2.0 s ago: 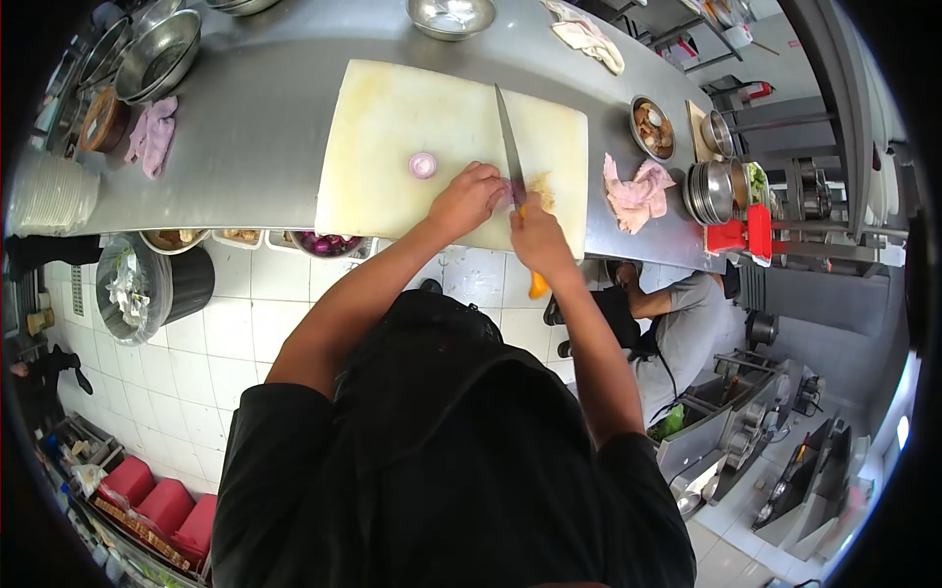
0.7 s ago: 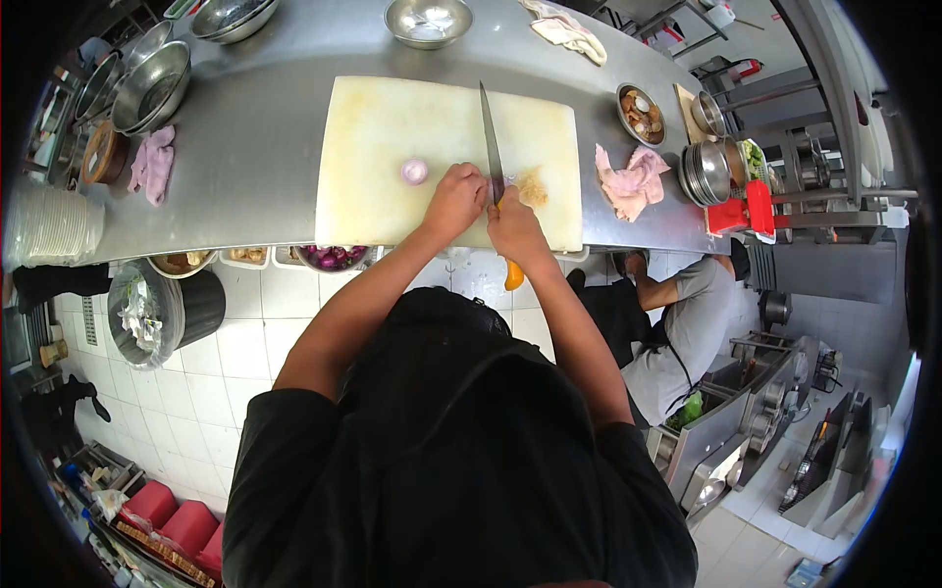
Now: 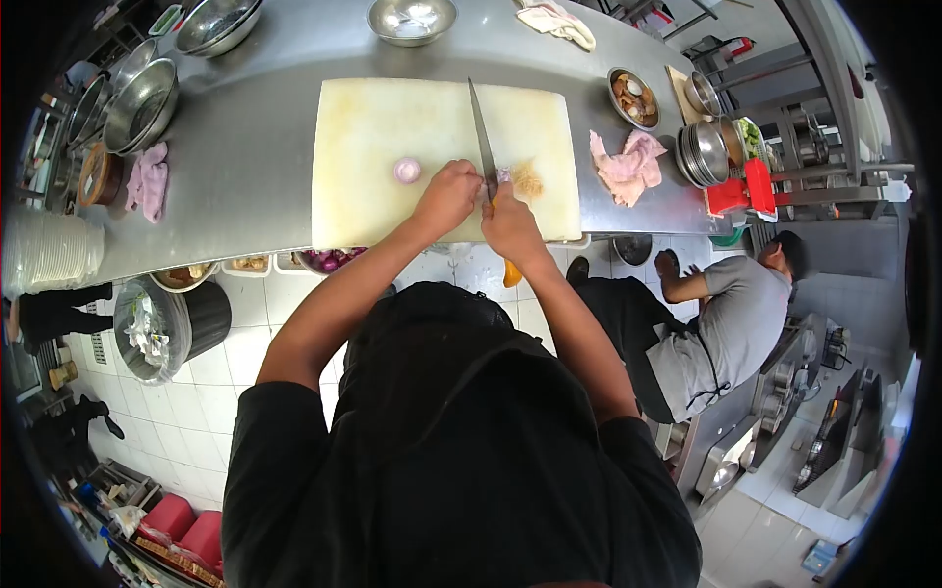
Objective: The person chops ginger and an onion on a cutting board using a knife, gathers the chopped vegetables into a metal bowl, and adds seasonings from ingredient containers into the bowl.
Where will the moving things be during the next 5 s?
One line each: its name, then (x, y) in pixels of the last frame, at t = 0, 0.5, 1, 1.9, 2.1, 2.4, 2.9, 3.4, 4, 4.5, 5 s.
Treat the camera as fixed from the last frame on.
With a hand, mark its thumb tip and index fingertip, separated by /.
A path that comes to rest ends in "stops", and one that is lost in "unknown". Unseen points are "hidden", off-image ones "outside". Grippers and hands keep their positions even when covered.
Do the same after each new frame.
knife with orange handle: (490, 176) (485, 176) (486, 181) (482, 181) (497, 173) (506, 161) (557, 237) (628, 222) (542, 143) stops
left hand: (471, 189)/(479, 185) (467, 190)/(474, 187) (463, 191)/(467, 189) (462, 192)/(468, 184) (468, 196)/(484, 184) (466, 200)/(514, 181) (467, 198)/(523, 181) (476, 185)/(488, 170) (488, 190)/(482, 184) (468, 226)/(460, 215) (471, 226)/(465, 223)
right hand: (491, 204)/(503, 193) (481, 202)/(494, 199) (478, 204)/(492, 203) (477, 205)/(488, 203) (496, 210)/(505, 194) (520, 226)/(535, 205) (589, 287)/(589, 266) (637, 298)/(655, 278) (620, 155)/(620, 156) (718, 175)/(721, 181) (734, 163)/(740, 174)

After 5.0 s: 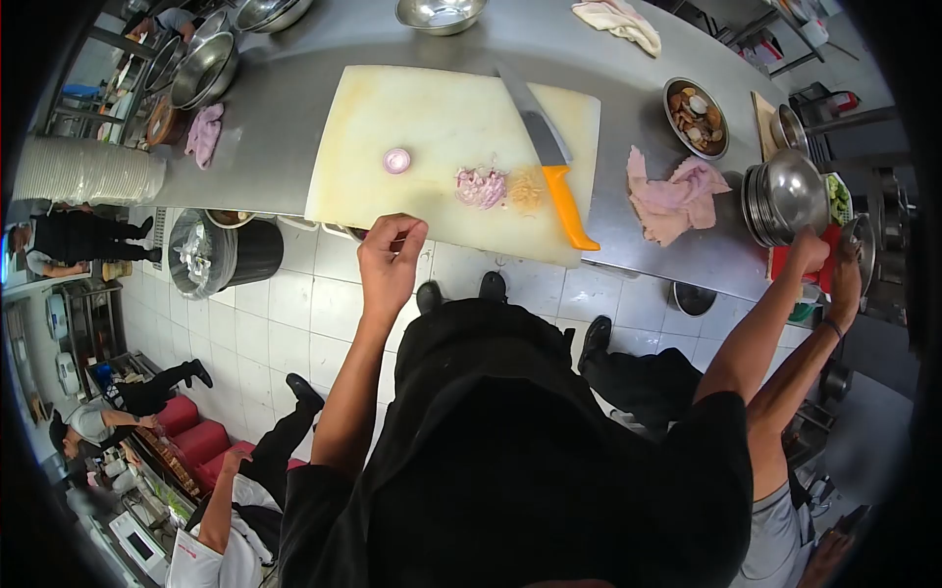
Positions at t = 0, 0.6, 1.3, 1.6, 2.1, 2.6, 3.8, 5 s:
steel mixing bowl: (795, 193) (443, 270) (424, 305) (436, 301) (442, 279) (442, 287) (374, 292) (422, 334)
chopped red onion: (480, 187) (480, 187) (463, 184) (470, 179) (448, 242) (429, 298) (367, 300) (415, 346)
pile of chopped ginger: (525, 188) (525, 188) hidden hidden hidden (468, 291) (398, 298) (425, 346)
left hand: (423, 228)/(420, 224) (376, 278)/(375, 276) (389, 310)/(382, 312) (412, 308)/(404, 308) (424, 292)/(416, 293) (421, 297)/(414, 298) (357, 312)/(351, 313) (398, 358)/(395, 354)
right hand: (806, 223)/(812, 239) (504, 243)/(510, 223) (438, 185)/(507, 153) (453, 174)/(499, 143) (435, 253)/(433, 247) (495, 197)/(498, 194) (363, 182)/(367, 174) (522, 336)/(526, 333)

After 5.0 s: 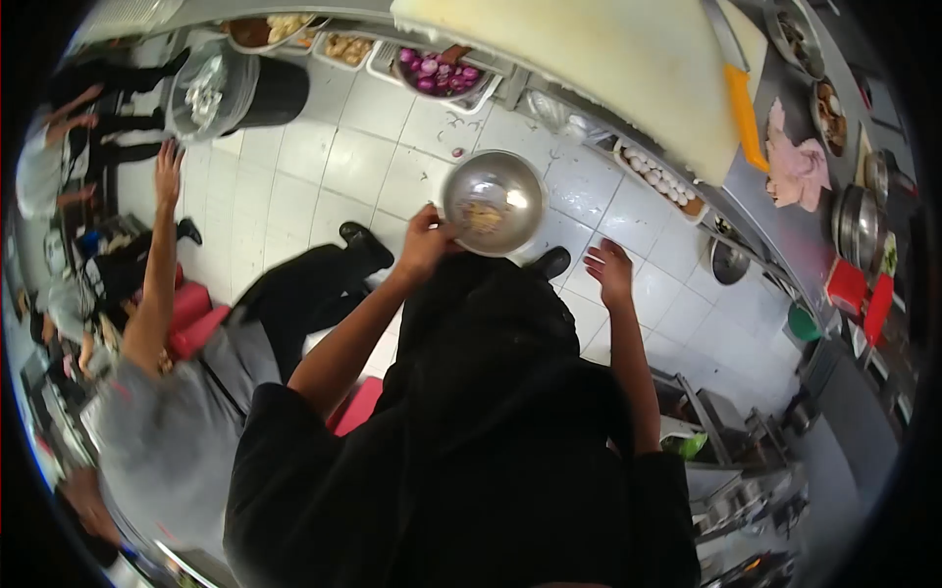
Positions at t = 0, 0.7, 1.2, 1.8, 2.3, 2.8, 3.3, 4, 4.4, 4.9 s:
steel mixing bowl: (492, 203) (600, 282) (596, 203) (598, 207) (604, 211) (602, 213) (610, 260) (657, 429) (750, 416) (807, 387)
chopped red onion: (481, 216) (585, 274) hidden hidden hidden hidden (597, 253) (655, 417) (747, 406) (803, 384)
pile of chopped ginger: (484, 219) (580, 281) hidden hidden hidden hidden (593, 259) (651, 416) (746, 404) (800, 385)
small red onion scrap: (458, 151) (458, 151) (458, 151) (458, 151) (458, 151) (460, 182) hidden hidden hidden hidden
left hand: (456, 226)/(453, 220) (508, 247)/(500, 243) (455, 182)/(450, 167) (465, 173)/(466, 167) (457, 179)/(454, 172) (465, 182)/(467, 178) (495, 169)/(489, 159) (533, 364)/(525, 353) (556, 322)/(551, 312) (820, 370)/(820, 352)
right hand: (599, 239)/(599, 237) (624, 302)/(625, 286) (600, 219)/(602, 209) (599, 219)/(603, 212) (602, 222)/(606, 215) (601, 227)/(606, 218) (616, 283)/(617, 274) (638, 451)/(645, 438) (734, 440)/(736, 429) (803, 413)/(804, 397)

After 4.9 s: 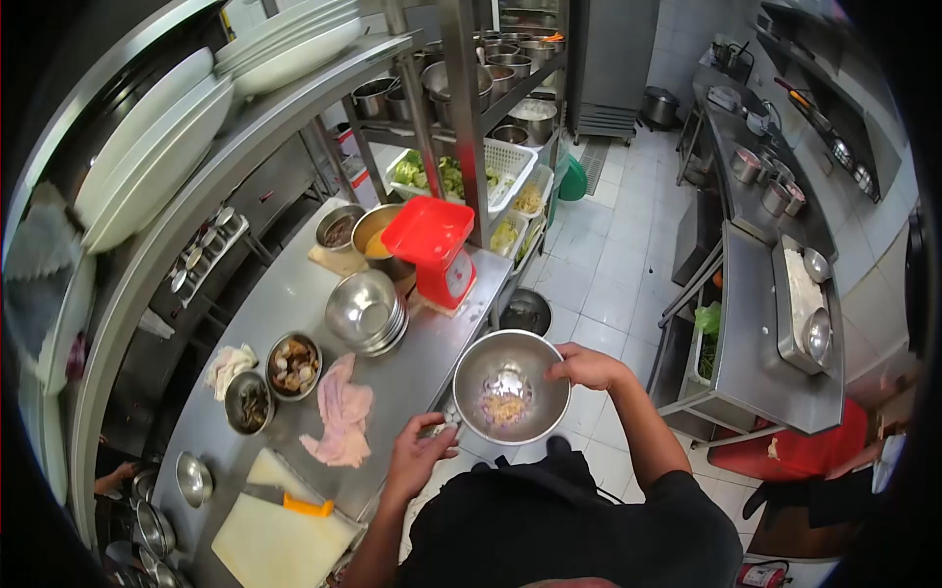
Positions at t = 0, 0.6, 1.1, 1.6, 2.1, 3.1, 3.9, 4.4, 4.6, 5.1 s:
steel mixing bowl: (511, 387) (556, 245) (558, 172) (558, 162) (559, 166) (542, 118) (563, 81) (564, 77) (563, 74) (558, 72)
chopped red onion: (502, 406) (560, 256) (564, 182) (569, 169) (570, 168) (547, 122) (573, 88) (574, 85) (574, 83) (567, 80)
pile of chopped ginger: (503, 410) (563, 258) (566, 183) (571, 168) (574, 169) (552, 123) (576, 89) (577, 86) (576, 83) (570, 80)
metal spoon: hidden hidden hidden hidden hidden hidden hidden hidden (451, 49) (519, 66)
left hand: (450, 434)/(444, 423) (538, 271)/(527, 273) (550, 194)/(541, 196) (570, 183)/(564, 185) (583, 183)/(579, 185) (542, 132)/(528, 126) (569, 90)/(563, 89) (570, 86)/(564, 86) (566, 83)/(562, 84) (555, 82)/(551, 82)
right hand: (546, 374)/(535, 366) (564, 167)/(559, 176) (499, 67)/(493, 67) (506, 19)/(499, 20) (479, 30)/(470, 30) (456, 70)/(454, 74) (463, 41)/(459, 44) (457, 40)/(453, 43) (467, 36)/(459, 40) (549, 47)/(542, 48)

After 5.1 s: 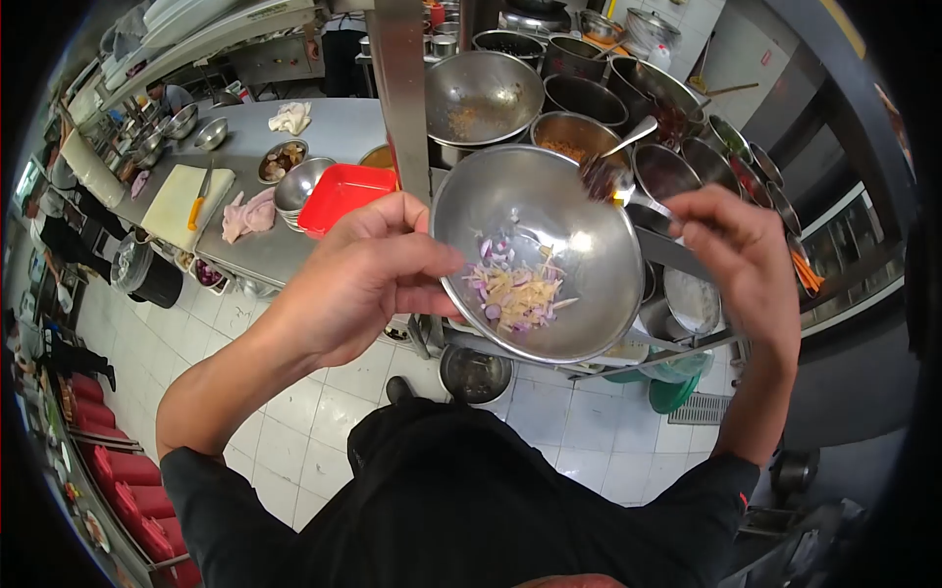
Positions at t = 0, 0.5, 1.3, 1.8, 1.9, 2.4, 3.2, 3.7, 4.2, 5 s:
steel mixing bowl: (537, 253) (539, 238) (365, 270) (264, 124) (288, 85) (449, 29) (482, 14) (487, 8) (434, 19) (355, 47)
chopped red onion: (514, 288) (523, 269) (368, 300) (271, 146) (289, 110) hidden hidden hidden hidden hidden
pile of chopped ginger: (521, 297) (530, 277) (368, 309) (274, 149) (291, 113) hidden hidden hidden hidden hidden
metal spoon: (633, 193) (592, 232) (616, 112) (616, 112) (616, 112) (616, 112) (616, 112) (616, 112) hidden hidden
metal spoon: hidden hidden hidden hidden hidden (595, 52) outside outside hidden hidden
left hand: (452, 248)/(437, 237) (454, 245)/(434, 234) (270, 306)/(257, 290) (215, 163)/(208, 163) (238, 119)/(232, 117) (352, 30)/(363, 24) outside outside (339, 8)/(356, 9) (322, 17)/(338, 17)
right hand: (693, 222)/(674, 205) (665, 276)/(655, 230) (591, 46)/(584, 28) (594, 52)/(589, 48) (588, 49)/(584, 46) (624, 52)/(631, 63) (549, 5)/outside (595, 13)/(597, 13) (536, 41)/(539, 39) (501, 50)/(513, 50)

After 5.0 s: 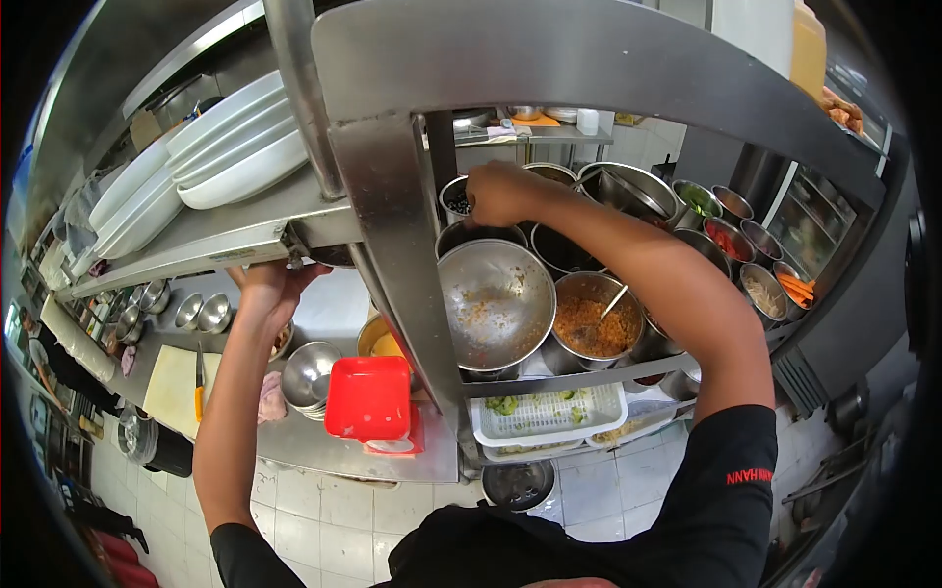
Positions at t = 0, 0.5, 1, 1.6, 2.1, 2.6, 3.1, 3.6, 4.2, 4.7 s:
steel mixing bowl: (331, 253) (332, 251) (346, 249) (334, 255) (345, 252) (357, 257) stops
pile of chopped ginger: hidden hidden hidden (332, 263) (338, 257) (346, 260) (355, 256) (356, 253) hidden hidden
left hand: (286, 224)/(302, 219) (288, 219)/(304, 212) (287, 229)/(301, 222) (287, 254)/(294, 240) (298, 247)/(305, 230) (311, 252)/(317, 236) (313, 242)/(323, 230) (317, 244)/(324, 231) (310, 239)/(318, 226) (311, 253)/(314, 235)
right hand: (479, 218)/(489, 211) (457, 261)/(459, 262) (483, 247)/(489, 247) (484, 255)/(496, 243) (499, 215)/(504, 210) (490, 186)/(493, 188) (499, 191)/(500, 196) (519, 202)/(517, 210) (522, 179)/(516, 186) (519, 183)/(521, 190)

